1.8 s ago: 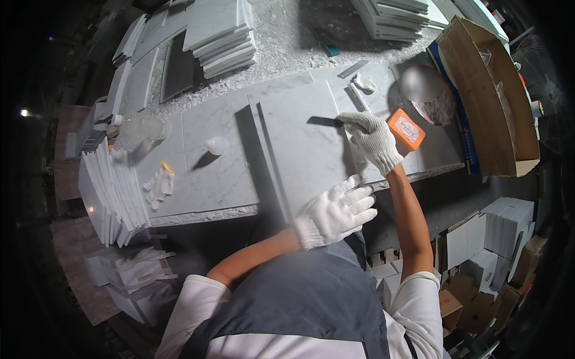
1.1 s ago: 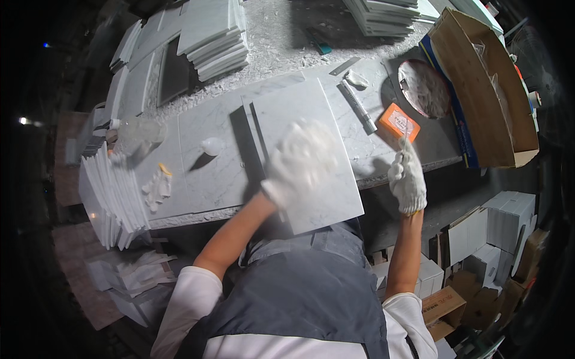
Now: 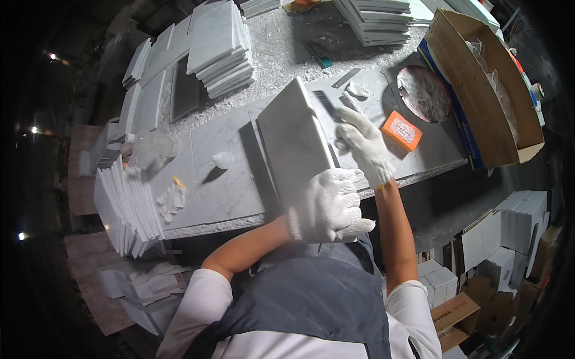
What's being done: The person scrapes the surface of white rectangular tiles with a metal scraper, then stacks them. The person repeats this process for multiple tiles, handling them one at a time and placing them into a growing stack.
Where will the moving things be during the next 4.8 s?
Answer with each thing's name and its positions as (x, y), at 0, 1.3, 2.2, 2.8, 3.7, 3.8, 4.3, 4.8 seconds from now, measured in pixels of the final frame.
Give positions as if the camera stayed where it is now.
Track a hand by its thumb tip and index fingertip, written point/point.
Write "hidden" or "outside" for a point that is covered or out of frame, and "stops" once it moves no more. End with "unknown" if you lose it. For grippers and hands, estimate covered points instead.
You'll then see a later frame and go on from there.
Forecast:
metal scraper: (329, 108) (355, 137) (411, 170) (431, 179) (331, 145) (336, 151) (412, 187) (413, 178)
white rectangular marble tile: (296, 153) (297, 146) (309, 165) stops
left hand: (371, 229)/(346, 219) (372, 220)/(355, 218) (355, 182)/(358, 164) (380, 292)/(382, 282) (333, 270)/(339, 259) (334, 273)/(340, 261) (317, 272)/(323, 264) (266, 237)/(276, 240)
right hand: (343, 125)/(339, 112) (364, 150)/(356, 138) (396, 183)/(395, 180) (422, 187)/(416, 180) (348, 154)/(343, 144) (357, 160)/(352, 149) (401, 201)/(398, 197) (407, 194)/(401, 191)

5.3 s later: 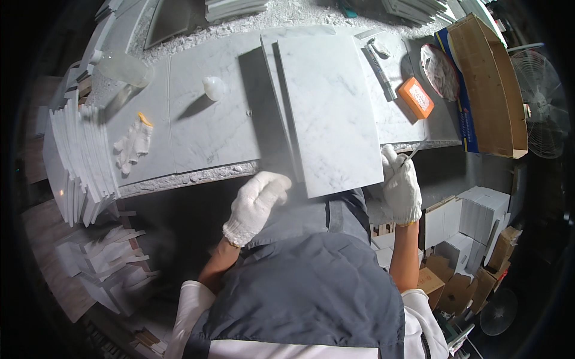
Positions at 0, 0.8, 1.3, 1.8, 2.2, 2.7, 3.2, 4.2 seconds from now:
metal scraper: (414, 152) (378, 170) (390, 168) (346, 11) outside outside outside outside
white rectangular marble tile: (329, 110) (323, 117) (319, 110) outside outside outside outside outside
left hand: (281, 182)/(286, 183) (289, 169)/(295, 181) (279, 156)/(280, 144) (183, 33)/(191, 31) outside outside stops
right hand: (394, 161)/(386, 158) (374, 187)/(366, 174) (386, 182)/(367, 180) (339, 29)/(317, 26) outside outside outside outside

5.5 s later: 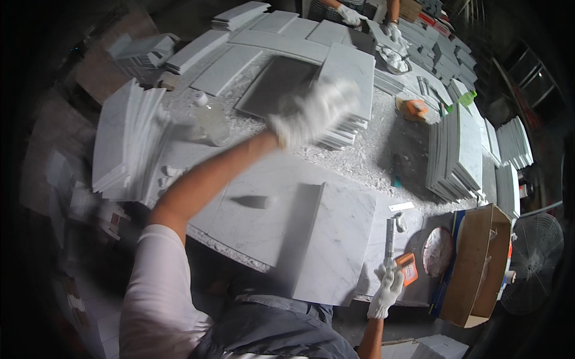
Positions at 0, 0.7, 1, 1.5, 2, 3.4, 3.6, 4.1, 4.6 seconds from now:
metal scraper: (389, 259) (384, 274) (387, 273) (389, 268) (389, 263) (433, 268) (433, 262) (426, 261) (429, 259)
left hand: (349, 113)/(349, 97) (367, 212)/(375, 186) (325, 337)/(340, 324) (293, 323)/(296, 323) (296, 321)/(299, 319) (318, 293)/(325, 282) (315, 290)/(325, 280) (316, 288)/(324, 280) (320, 290)/(327, 284)
right hand: (391, 272)/(391, 266) (380, 275)/(383, 269) (380, 273)/(384, 272) (382, 273)/(387, 270) (382, 271)/(388, 268) (431, 282)/(436, 276) (432, 272)/(435, 268) (429, 267)/(430, 262) (431, 265)/(434, 262)

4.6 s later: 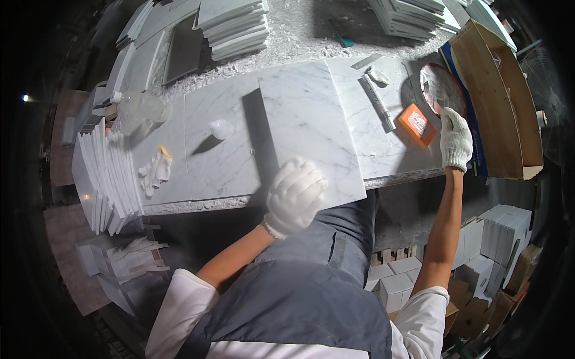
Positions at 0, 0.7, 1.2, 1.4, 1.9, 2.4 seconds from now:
metal scraper: (438, 108) (445, 118) (440, 110) (445, 108) (437, 108) (441, 114)
right hand: (446, 114)/(447, 110) (449, 125)/(458, 119) (448, 115)/(450, 110) (452, 118)/(453, 113) (446, 117)/(444, 113) (449, 120)/(448, 115)

